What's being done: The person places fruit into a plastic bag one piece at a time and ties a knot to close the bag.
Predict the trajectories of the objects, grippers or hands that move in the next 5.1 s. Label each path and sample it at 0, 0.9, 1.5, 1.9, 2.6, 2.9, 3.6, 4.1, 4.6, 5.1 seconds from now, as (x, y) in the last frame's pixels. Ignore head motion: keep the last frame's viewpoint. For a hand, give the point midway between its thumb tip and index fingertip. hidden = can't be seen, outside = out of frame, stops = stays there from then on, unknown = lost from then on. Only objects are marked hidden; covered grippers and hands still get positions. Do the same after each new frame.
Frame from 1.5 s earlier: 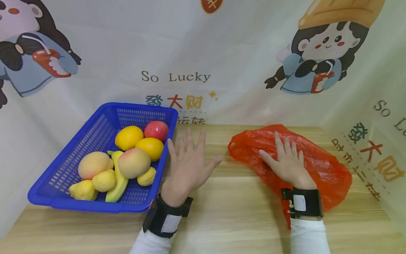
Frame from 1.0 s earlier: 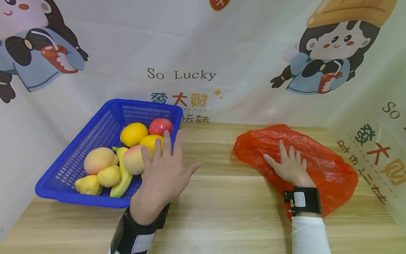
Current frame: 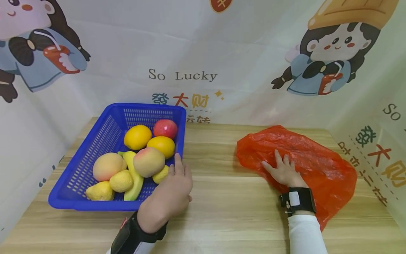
red plastic bag: (294, 167) (284, 167) (283, 167) (283, 174) (274, 174) (273, 174) (264, 173) (257, 168) (268, 162) (266, 159)
left hand: (185, 175) (191, 180) (191, 178) (192, 178) (196, 178) (208, 164) (227, 165) (233, 164) (228, 172) (230, 168)

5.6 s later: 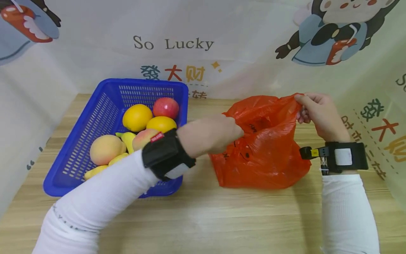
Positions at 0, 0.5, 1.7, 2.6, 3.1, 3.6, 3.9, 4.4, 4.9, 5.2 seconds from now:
red plastic bag: (262, 143) (259, 143) (258, 143) (257, 142) (257, 143) (257, 144) (263, 149) (264, 155) (256, 141) (256, 140)
pale peach: (147, 143) (147, 143) (152, 145) (184, 120) (225, 112) (250, 118) (255, 134) hidden hidden hidden
left hand: (220, 140) (159, 111) (158, 148) (188, 121) (223, 114) (245, 121) (249, 136) (252, 148) (241, 150) (238, 146)

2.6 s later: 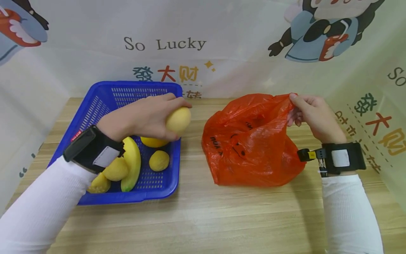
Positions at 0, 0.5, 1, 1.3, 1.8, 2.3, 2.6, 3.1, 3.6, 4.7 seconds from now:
red plastic bag: (252, 141) (252, 142) (252, 143) (258, 148) (259, 154) (251, 139) (251, 139) (251, 132) (252, 132) (251, 138)
pale peach: (177, 121) (218, 111) (244, 117) (250, 133) hidden hidden hidden hidden hidden (233, 145)
left hand: (182, 122) (217, 114) (239, 120) (244, 135) (247, 147) (236, 149) (234, 146) (229, 150) (226, 150) (210, 110)
right hand: (276, 104) (275, 105) (273, 106) (272, 106) (273, 105) (280, 100) (283, 100) (288, 102) (290, 106) (285, 107)

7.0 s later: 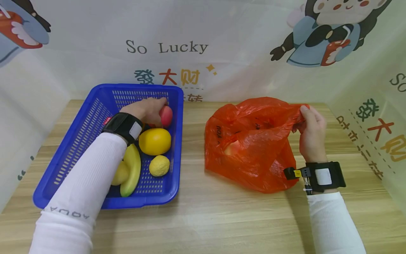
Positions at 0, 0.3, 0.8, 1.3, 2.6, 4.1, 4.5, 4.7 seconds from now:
red apple: (162, 116) (163, 114) (168, 93) (201, 99) (256, 119) hidden hidden hidden
left hand: (164, 118) (164, 117) (171, 97) (199, 101) (249, 120) (249, 125) (242, 130) (240, 131)
right hand: (287, 111) (287, 111) (289, 110) (288, 110) (283, 106) (282, 107) (281, 107) (278, 104)

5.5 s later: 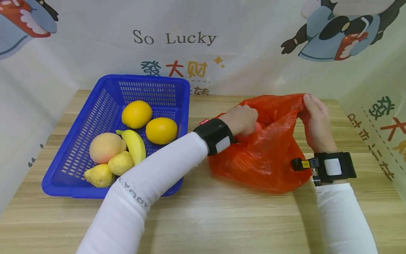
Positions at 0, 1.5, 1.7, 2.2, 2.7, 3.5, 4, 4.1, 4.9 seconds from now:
large yellow lemon: (137, 114) (137, 114) (137, 114) (138, 116) (138, 115) (141, 105) (159, 84) (168, 81) (244, 86)
left hand: (244, 128) (148, 102) (146, 109) (145, 115) (145, 113) (149, 101) (166, 80) (173, 77) (238, 88)

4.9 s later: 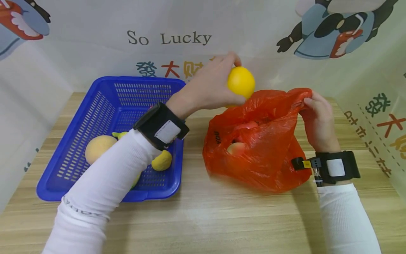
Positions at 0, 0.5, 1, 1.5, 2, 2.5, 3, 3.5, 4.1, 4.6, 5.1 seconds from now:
large yellow lemon: (240, 85) (256, 105) (264, 123) (269, 134) hidden hidden hidden hidden (260, 149) stops
left hand: (234, 87) (249, 107) (254, 123) (260, 135) (265, 147) (263, 143) (262, 143) (257, 148) (232, 120) (188, 106) (162, 128)
right hand: (287, 99) (287, 98) (287, 99) (288, 100) (289, 101) (288, 103) stops

